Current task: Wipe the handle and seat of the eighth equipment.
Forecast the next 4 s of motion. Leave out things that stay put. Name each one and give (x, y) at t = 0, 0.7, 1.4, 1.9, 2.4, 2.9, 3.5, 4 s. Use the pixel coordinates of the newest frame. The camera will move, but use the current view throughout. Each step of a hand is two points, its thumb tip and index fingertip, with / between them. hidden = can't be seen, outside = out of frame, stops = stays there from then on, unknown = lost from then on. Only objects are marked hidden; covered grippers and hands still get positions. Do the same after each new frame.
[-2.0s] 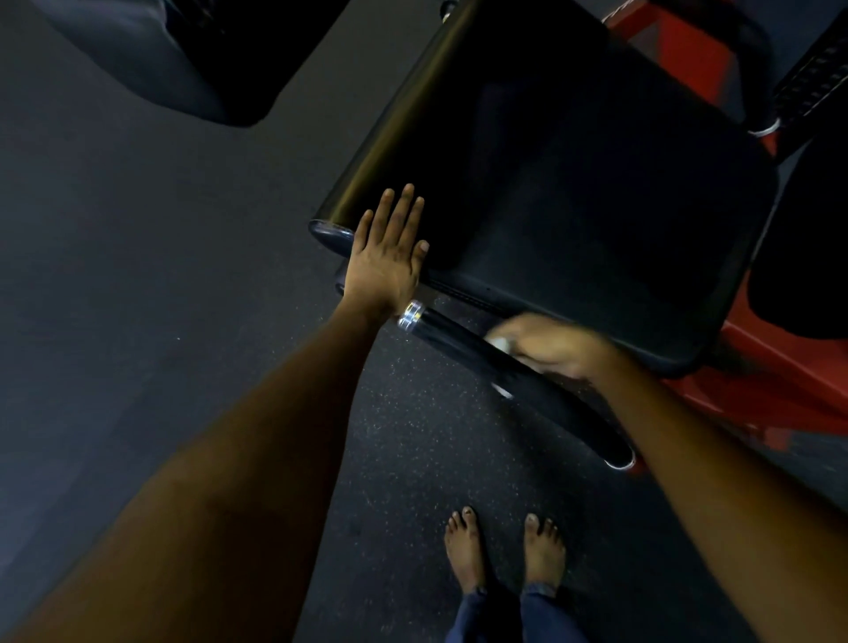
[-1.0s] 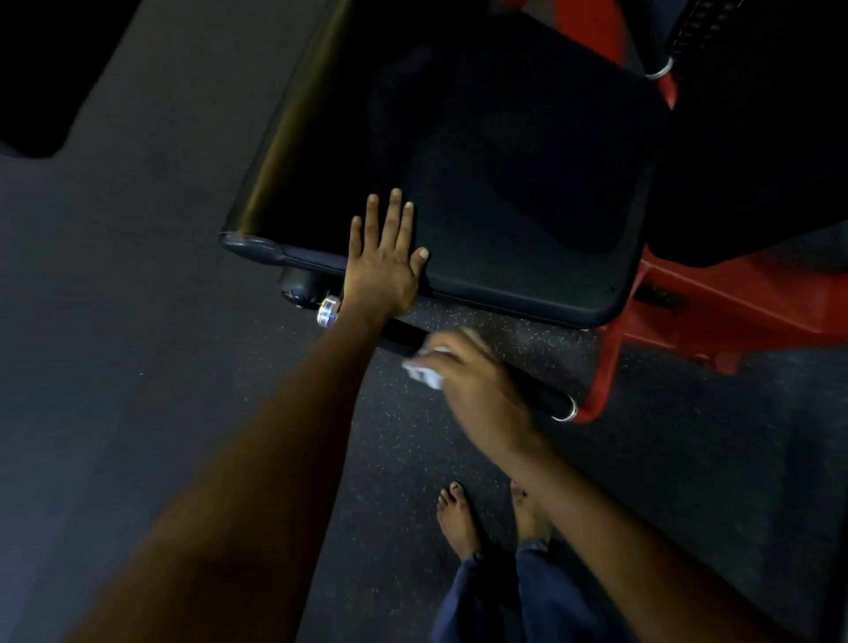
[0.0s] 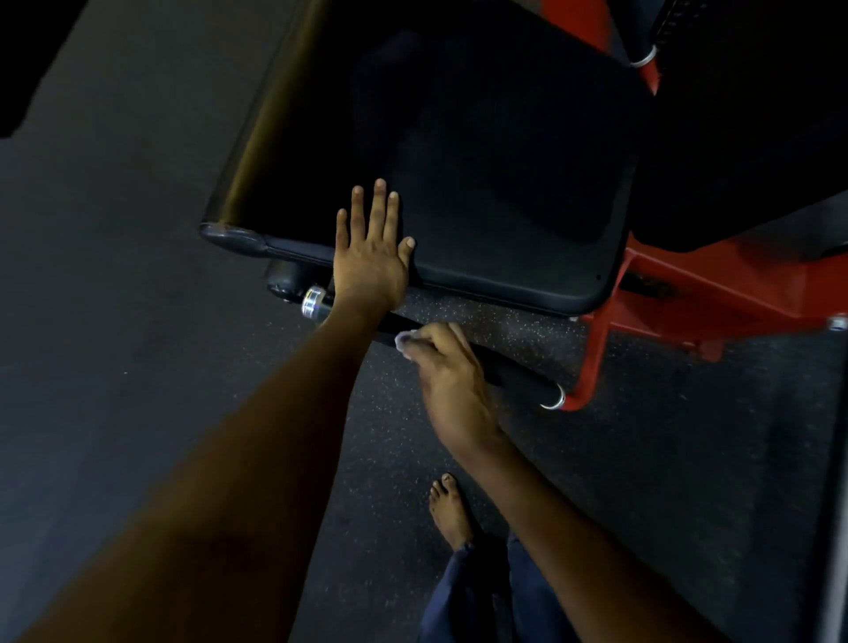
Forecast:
crumpled white wipe: (405, 342) (553, 393) (472, 355) (452, 328) (392, 361) (451, 358) (544, 404) (474, 378)
left hand: (407, 234)/(383, 190) (414, 244)/(384, 202) (416, 245)/(387, 202) (358, 270)/(366, 245) (390, 335)/(376, 293) (387, 330)/(373, 292) (403, 329)/(369, 293) (405, 326)/(365, 292)
right hand: (427, 370)/(414, 346) (564, 398)/(560, 383) (494, 374)/(485, 344) (477, 335)/(462, 311) (426, 382)/(417, 360) (473, 379)/(450, 359) (561, 401)/(546, 389) (485, 348)/(466, 357)

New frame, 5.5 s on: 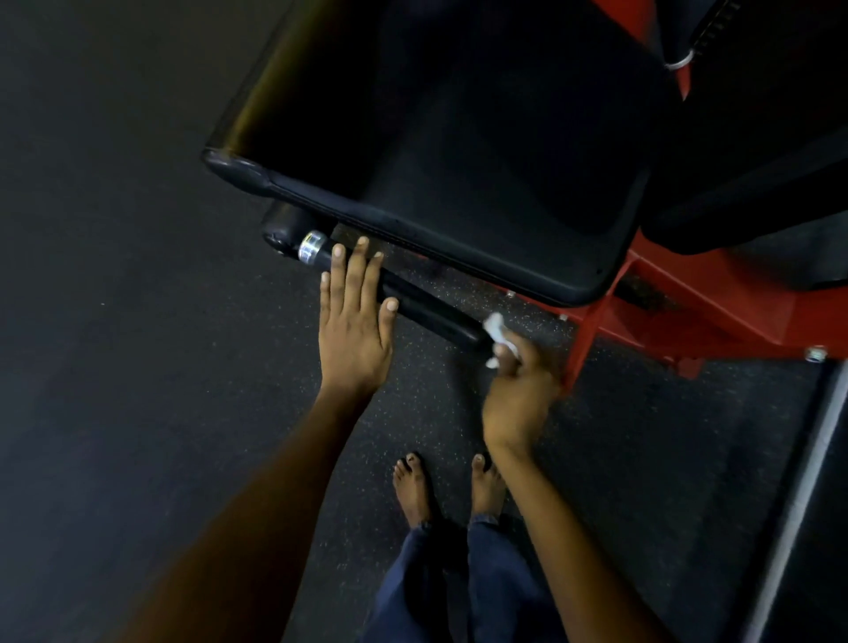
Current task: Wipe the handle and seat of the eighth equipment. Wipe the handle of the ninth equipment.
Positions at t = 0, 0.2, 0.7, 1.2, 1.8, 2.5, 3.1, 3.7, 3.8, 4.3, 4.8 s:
crumpled white wipe: (498, 335) (368, 267) (389, 298) (357, 220) (356, 196) (616, 259) (580, 278) (540, 274) (540, 262) hidden hidden
left hand: (388, 291)/(368, 251) (333, 286)/(311, 243) (368, 281)/(337, 240) (375, 280)/(352, 244) (374, 279)/(350, 243) (462, 303)/(442, 258) (465, 304)/(433, 261) (471, 303)/(433, 268) (472, 285)/(432, 245) unknown
right hand: (508, 354)/(505, 334) (385, 280)/(371, 260) (408, 293)/(392, 285) (369, 217)/(366, 219) (370, 198)/(357, 195) (617, 263)/(618, 260) (581, 289)/(581, 280) (544, 278)/(549, 266) (546, 266)/(551, 261) unknown

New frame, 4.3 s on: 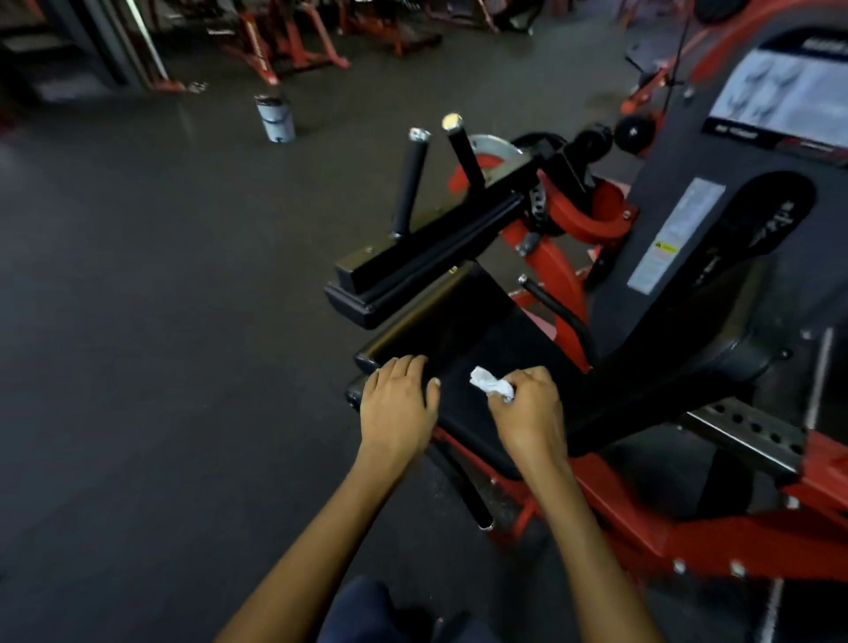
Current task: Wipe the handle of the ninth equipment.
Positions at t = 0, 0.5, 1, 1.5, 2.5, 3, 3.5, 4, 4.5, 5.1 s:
crumpled white wipe: (492, 384) (308, 304) (108, 283) outside outside outside outside outside outside outside
left hand: (429, 371)/(416, 347) (253, 304)/(227, 278) (38, 299)/outside outside unknown
right hand: (495, 386)/(496, 383) (314, 303)/(315, 296) (106, 282)/(107, 278) outside outside outside outside outside outside outside

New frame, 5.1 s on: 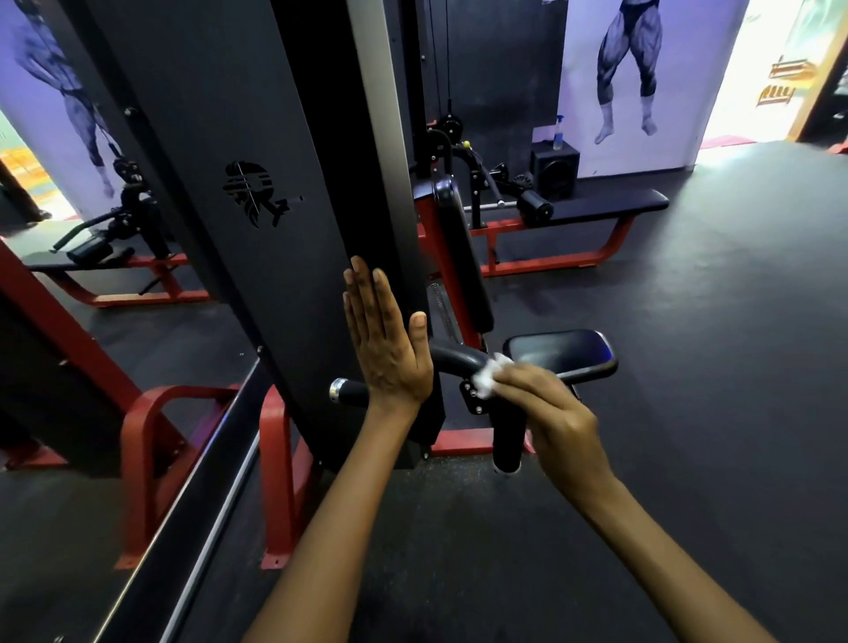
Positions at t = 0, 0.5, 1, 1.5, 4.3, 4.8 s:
crumpled white wipe: (490, 375) (491, 371) (522, 382) (496, 382) hidden hidden
left hand: (410, 306)/(366, 265) (417, 330)/(375, 295) stops
right hand: (514, 402)/(495, 382) (523, 404)/(501, 381) (545, 407)/(528, 382) (521, 403)/(504, 389) unknown

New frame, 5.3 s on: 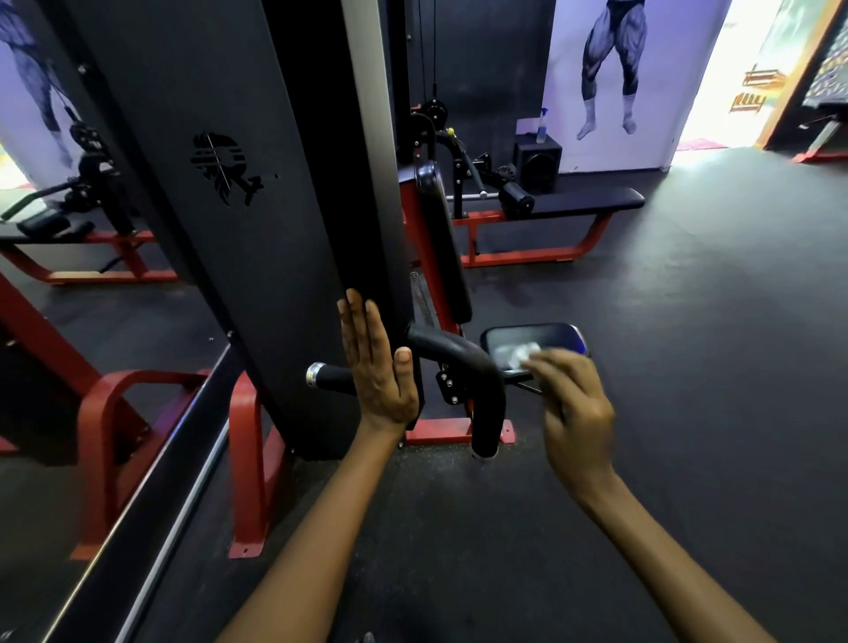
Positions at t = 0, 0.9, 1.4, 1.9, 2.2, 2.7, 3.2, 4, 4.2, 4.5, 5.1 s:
crumpled white wipe: (525, 355) (465, 353) (484, 362) (504, 372) (491, 382) (477, 424) (497, 446) (374, 476) (344, 463) (311, 450) (342, 431)
right hand: (521, 360)/(503, 340) (493, 370)/(476, 353) unknown

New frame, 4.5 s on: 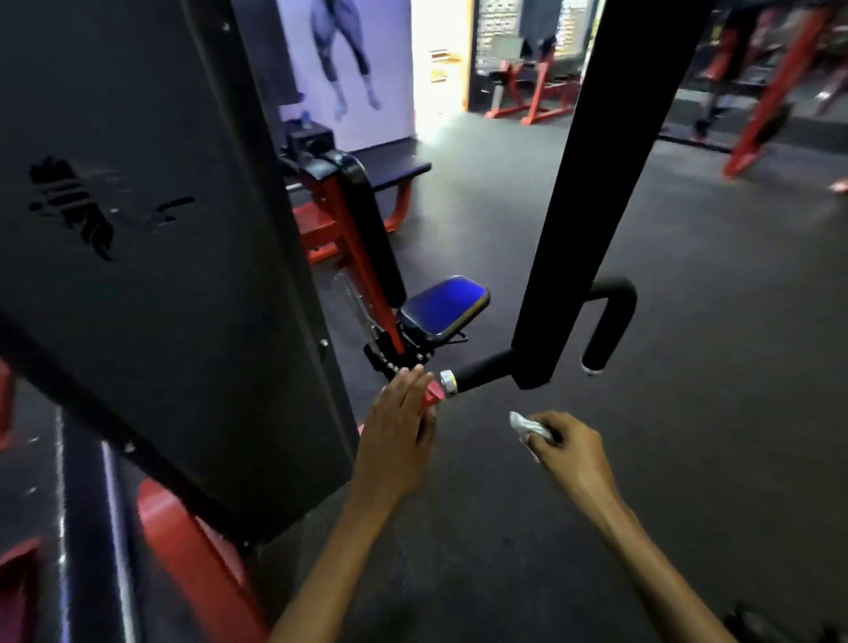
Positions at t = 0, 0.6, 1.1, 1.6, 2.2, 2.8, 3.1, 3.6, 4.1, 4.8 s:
crumpled white wipe: (529, 426) (534, 396) (538, 395) (523, 352) (485, 353) (487, 369) (467, 363) (446, 364) (452, 377) (495, 359)
left hand: (431, 406)/(425, 365) (464, 351)/(477, 324) (516, 282)/(533, 243) (585, 272)/(589, 199) (585, 279)/(568, 194) (585, 276)/(561, 186) (582, 275)/(557, 185) (580, 275)/(554, 184) (581, 272)/(552, 182) (575, 268)/(550, 183)
right hand: (526, 432)/(523, 430) (535, 401)/(529, 397) (534, 396)/(531, 389) (521, 348)/(523, 351) (463, 366)/(468, 358) (491, 377)/(487, 378) (454, 392)/(452, 372) (426, 388)/(438, 365) (453, 392)/(456, 372) (502, 378)/(499, 359)

